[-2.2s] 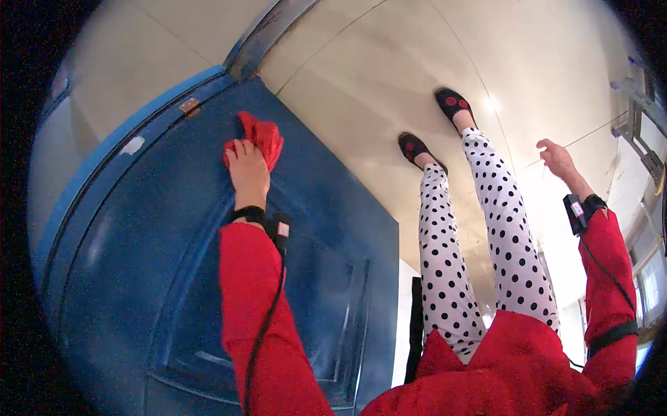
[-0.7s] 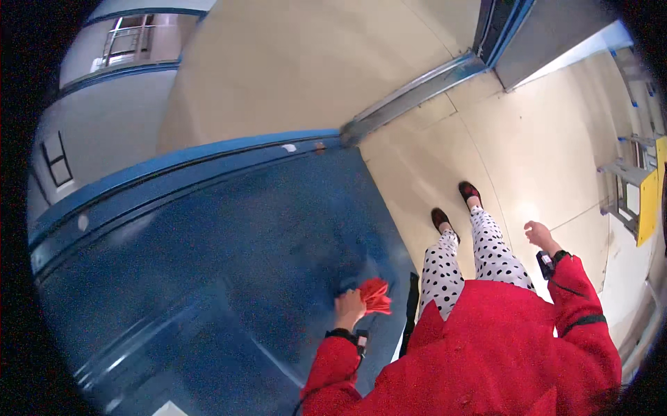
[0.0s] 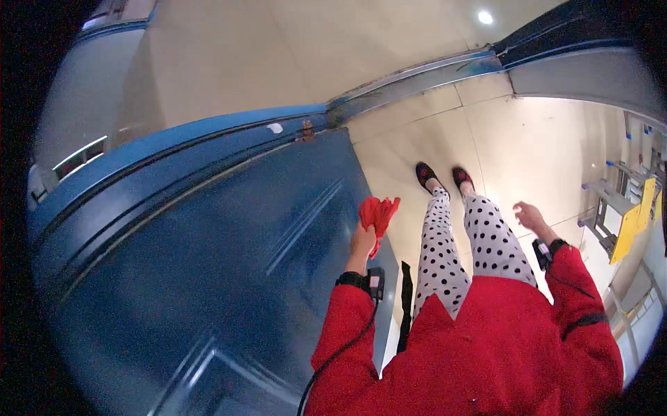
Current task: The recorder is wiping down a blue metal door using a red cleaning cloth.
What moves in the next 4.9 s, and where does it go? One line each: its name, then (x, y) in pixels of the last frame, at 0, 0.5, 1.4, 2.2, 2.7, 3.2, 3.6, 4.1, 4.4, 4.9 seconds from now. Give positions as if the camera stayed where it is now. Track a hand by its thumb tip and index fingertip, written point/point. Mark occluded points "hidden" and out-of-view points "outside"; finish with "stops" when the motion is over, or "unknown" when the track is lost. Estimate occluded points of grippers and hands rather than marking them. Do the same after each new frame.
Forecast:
red cleaning cloth: (376, 216) (358, 195) (330, 182) (364, 238) (341, 199) (199, 222) (305, 175) (163, 260) (255, 178) (370, 193)
left hand: (371, 224)/(366, 220) (359, 203)/(353, 209) (330, 195)/(326, 185) (355, 250)/(347, 237) (360, 265)/(347, 254) (400, 289)/(391, 283) (384, 258)/(377, 250) (381, 247)/(370, 239) (383, 229)/(378, 226) (359, 212)/(357, 194)
right hand: (516, 215)/(513, 210) (525, 228)/(523, 226) (520, 203)/(516, 200) (446, 195)/(440, 189) (334, 181)/(328, 182) (210, 260)/(171, 233) (293, 160)/(291, 148) (187, 315)/(148, 316) (274, 215)/(254, 224) (348, 206)/(317, 210)

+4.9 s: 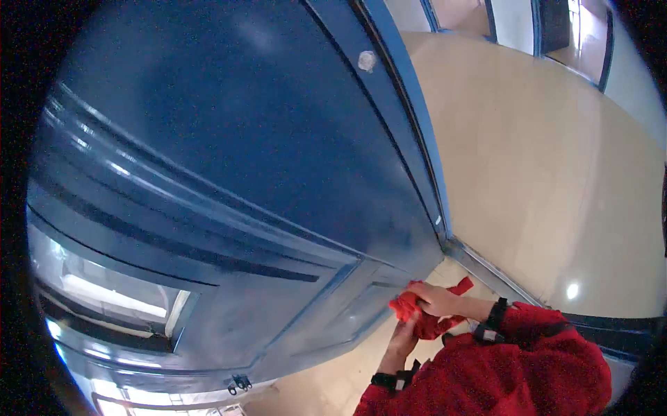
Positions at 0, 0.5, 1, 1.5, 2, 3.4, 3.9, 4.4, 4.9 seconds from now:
red cleaning cloth: (427, 311) (326, 298) (388, 214) (245, 44) (351, 182) (210, 307) (334, 303) (264, 233) (242, 305)
left hand: (414, 312)/(417, 301) (333, 318)/(302, 291) (367, 247)/(371, 226) (182, 92)/(177, 39) (325, 202)/(326, 175) (214, 298)/(171, 283) (338, 295)/(341, 270) (271, 223)/(252, 178) (247, 301)/(223, 279)
right hand: (414, 304)/(401, 289) (440, 290)/(434, 283) (460, 282)/(456, 277) (463, 280)/(458, 275) (459, 275)/(452, 277) (464, 281)/(462, 276) (470, 287)/(468, 283) (465, 285)/(464, 279) (477, 280)/(477, 282)

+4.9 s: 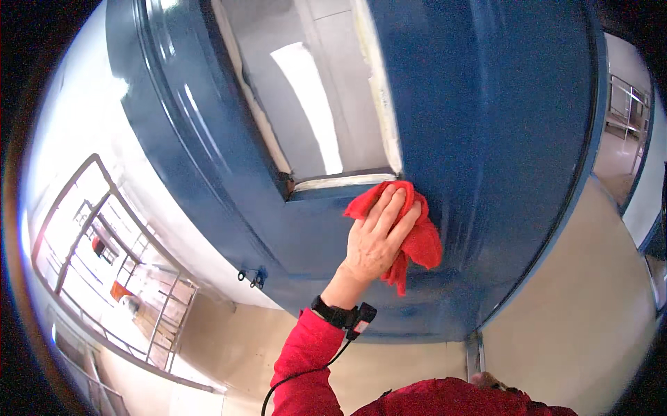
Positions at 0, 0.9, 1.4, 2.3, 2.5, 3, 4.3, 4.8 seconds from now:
red cleaning cloth: (401, 229) (458, 183) (431, 266) (327, 283) (311, 266) (285, 226) (241, 149) (310, 285)
left hand: (403, 231)/(416, 203) (442, 167)/(443, 131) (433, 273)/(453, 258) (320, 288)/(319, 259) (292, 265)/(289, 230) (296, 204)/(263, 187) (253, 142)/(234, 106) (300, 283)/(303, 260)
right hand: (464, 382)/(461, 384) (476, 378)/(471, 385) (459, 378)/(455, 387) (452, 379)/(451, 385) (451, 377)/(452, 383) (454, 379)/(453, 380) (439, 386)/(438, 390) (439, 400)/(442, 400)

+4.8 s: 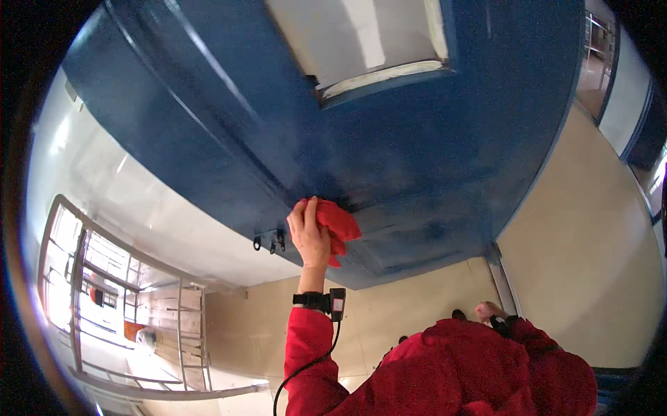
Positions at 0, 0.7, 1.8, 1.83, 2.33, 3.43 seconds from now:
red cleaning cloth: (330, 225) (452, 194) (414, 187) (418, 194) (330, 250) (262, 189)
left hand: (319, 227)/(316, 198) (448, 187)/(452, 172) (405, 189)/(400, 171) (407, 193)/(403, 175) (324, 253)/(313, 247) (294, 200)/(273, 180)
right hand: (480, 317)/(482, 316) (495, 312)/(491, 316) (505, 310)/(503, 315) (501, 311)/(499, 316) (490, 308)/(490, 310) (482, 294)/(482, 297)

